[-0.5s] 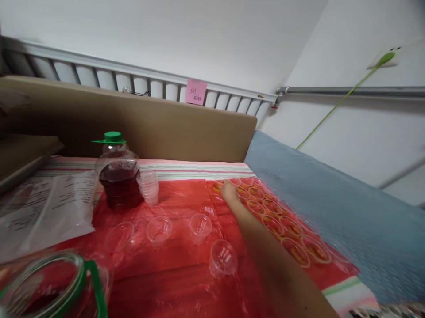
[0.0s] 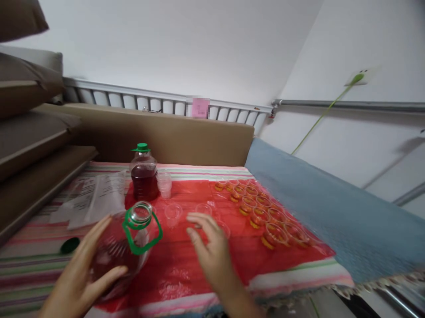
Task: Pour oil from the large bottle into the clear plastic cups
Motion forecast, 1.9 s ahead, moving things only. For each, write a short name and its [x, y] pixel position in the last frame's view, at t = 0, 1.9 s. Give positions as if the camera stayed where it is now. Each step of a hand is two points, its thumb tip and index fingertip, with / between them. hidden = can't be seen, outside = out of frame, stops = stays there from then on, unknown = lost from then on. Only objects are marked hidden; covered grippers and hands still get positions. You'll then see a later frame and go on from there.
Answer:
large open oil bottle with green handle: [120, 252] [166, 254]
left hand: [121, 261]/[110, 221] [112, 263]/[116, 262]
right hand: [195, 226]/[189, 219] [223, 250]/[223, 264]

